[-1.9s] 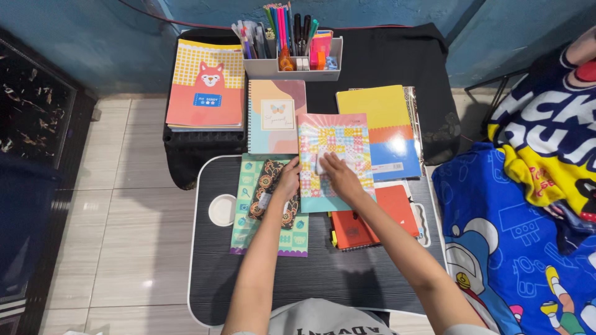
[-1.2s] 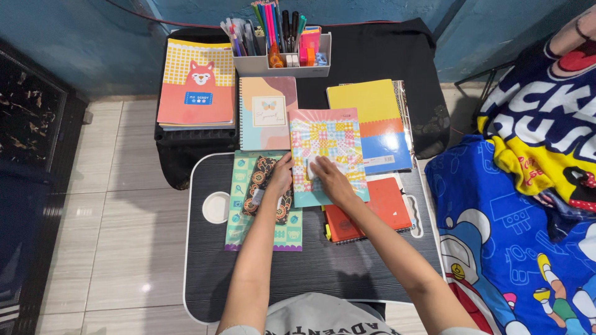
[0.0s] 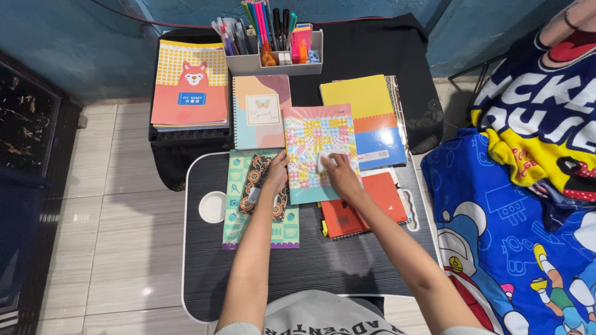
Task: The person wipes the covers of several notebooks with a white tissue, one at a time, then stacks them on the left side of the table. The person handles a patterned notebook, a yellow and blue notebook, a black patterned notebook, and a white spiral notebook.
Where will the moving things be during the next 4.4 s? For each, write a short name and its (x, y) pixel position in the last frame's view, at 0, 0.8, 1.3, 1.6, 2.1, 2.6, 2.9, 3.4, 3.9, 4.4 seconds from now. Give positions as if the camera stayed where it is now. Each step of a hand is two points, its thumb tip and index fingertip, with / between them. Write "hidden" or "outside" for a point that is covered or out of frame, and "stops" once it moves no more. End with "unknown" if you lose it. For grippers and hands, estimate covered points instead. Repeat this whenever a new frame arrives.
pastel patchwork patterned notebook: (321, 152) (322, 151) (321, 152) (322, 151) (313, 147) (312, 146) (309, 145) (297, 151) (265, 153) (207, 127)
white tissue: (324, 163) (329, 180) (334, 147) (337, 133) (365, 115) (370, 120) (376, 130) stops
left hand: (288, 157)/(292, 148) (288, 156)/(291, 149) (291, 159)/(291, 151) (292, 159)/(292, 149) (282, 157)/(284, 147) (280, 156)/(282, 145) (277, 155)/(278, 144) (265, 159)/(265, 147) (232, 163)/(230, 154) (173, 140)/(169, 133)
right hand: (333, 173)/(322, 158) (340, 188)/(326, 176) (341, 155)/(334, 144) (345, 142)/(339, 128) (367, 125)/(366, 117) (363, 130)/(368, 118) (340, 138)/(346, 121) (331, 165)/(332, 147) (303, 166)/(305, 147) (249, 139)/(251, 120)

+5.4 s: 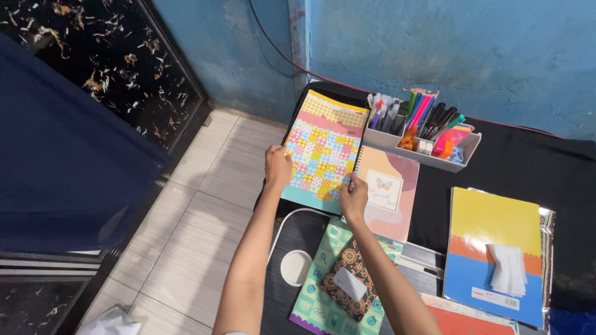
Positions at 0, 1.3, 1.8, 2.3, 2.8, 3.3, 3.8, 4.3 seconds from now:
pastel patchwork patterned notebook: (320, 160) (326, 138) stops
yellow, orange and blue notebook: (495, 253) (495, 253) (495, 253) (495, 253) (495, 253) (496, 253) (482, 244) (482, 245)
left hand: (289, 156)/(286, 148) (313, 161)/(312, 142) (316, 159)/(313, 139) (328, 180)/(329, 171) (397, 233)/(400, 226) (446, 251)/(443, 233) (458, 253)/(446, 236) (453, 246)/(452, 233)
right hand: (344, 186)/(351, 172) (319, 178)/(333, 161) (319, 175)/(334, 157) (345, 186)/(344, 178) (430, 239)/(429, 235) (540, 283)/(544, 274) (524, 278)/(539, 274) (518, 282)/(530, 276)

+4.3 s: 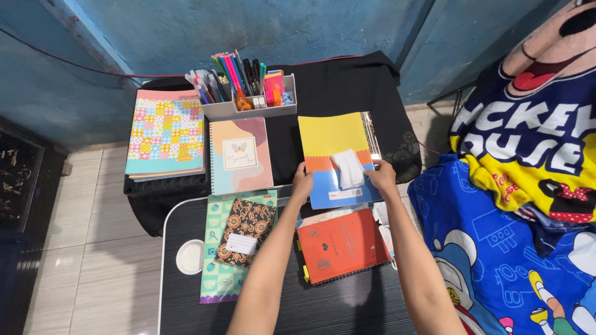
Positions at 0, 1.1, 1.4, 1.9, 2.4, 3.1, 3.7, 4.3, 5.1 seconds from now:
yellow, orange and blue notebook: (338, 160) (291, 190) (292, 191) (300, 187) stops
white tissue: (348, 168) (348, 168) (348, 168) (348, 168) (348, 168) (301, 192) (276, 227) (289, 211) (305, 191)
left hand: (311, 171)/(309, 162) (260, 208)/(258, 197) (259, 209)/(261, 199) (267, 205)/(265, 192) stops
right hand: (365, 172)/(372, 163) (318, 204)/(324, 193) (320, 205)/(327, 193) (329, 204)/(333, 190) (332, 201)/(339, 186) (307, 207)/(299, 193) (291, 243)/(274, 230) (296, 229)/(283, 212) (313, 207)/(300, 192)

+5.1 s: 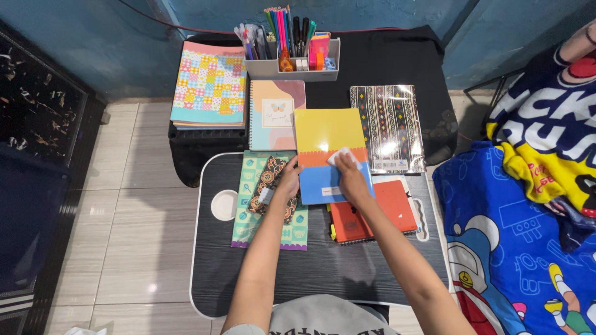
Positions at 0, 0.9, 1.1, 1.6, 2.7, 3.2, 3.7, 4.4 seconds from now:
white tissue: (341, 157) (340, 149) (346, 149) (340, 128) (353, 116) (337, 120) (329, 112) (315, 111)
right hand: (347, 173)/(336, 157) (342, 166)/(334, 151) (350, 168)/(343, 154) (343, 149)/(337, 133) (355, 132)/(350, 121) (344, 141)/(335, 127) (334, 131)/(328, 116) (323, 130)/(315, 116)

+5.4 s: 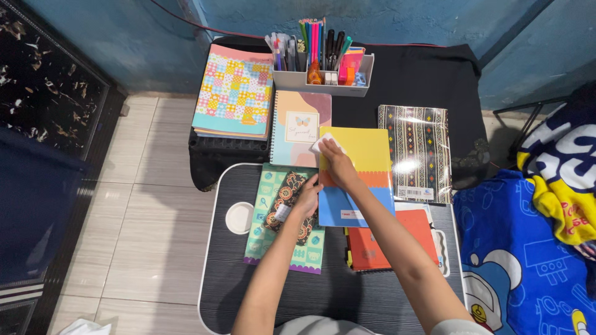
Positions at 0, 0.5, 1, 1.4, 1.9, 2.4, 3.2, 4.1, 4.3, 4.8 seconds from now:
yellow, orange and blue notebook: (356, 177) (355, 177) (354, 177) (355, 176) (355, 177) (353, 175) (353, 175) (347, 168) (337, 166) (334, 167)
white tissue: (324, 144) (336, 149) (349, 164) (341, 173) (367, 169) (359, 190) (340, 198) (421, 172) (416, 159) (414, 156)
left hand: (322, 184)/(322, 173) (320, 181)/(326, 173) (320, 181)/(323, 173) (319, 180)/(323, 172) (320, 179)/(325, 171) (319, 179)/(322, 169) (319, 179)/(321, 169) (314, 173)/(316, 163) (303, 173)/(306, 162) (300, 175)/(303, 163)
right hand: (331, 160)/(321, 144) (340, 165)/(331, 147) (347, 174)/(342, 160) (346, 190)/(333, 171) (366, 179)/(358, 164) (362, 207)/(350, 187) (344, 210)/(330, 193) (407, 178)/(406, 171) (407, 166)/(406, 158) (400, 163)/(407, 152)

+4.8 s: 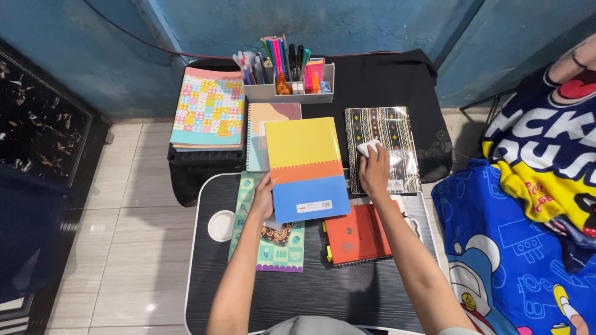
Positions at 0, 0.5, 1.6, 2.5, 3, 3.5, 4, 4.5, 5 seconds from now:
yellow, orange and blue notebook: (305, 169) (310, 170) (306, 178) (300, 142) (297, 149) (309, 164) (314, 175) stops
left hand: (274, 180)/(276, 169) (277, 179)/(281, 169) (259, 162)/(260, 153) (250, 156)/(255, 143) (280, 178)/(279, 169) (280, 179)/(275, 166) (281, 183)/(282, 175) stops
right hand: (365, 158)/(370, 147) (342, 181)/(345, 170) (344, 179)/(345, 162) (329, 155)/(313, 144) (340, 162)/(334, 141) (344, 179)/(342, 166) (346, 188)/(344, 178) (364, 165)/(365, 159) (375, 160)/(369, 151)

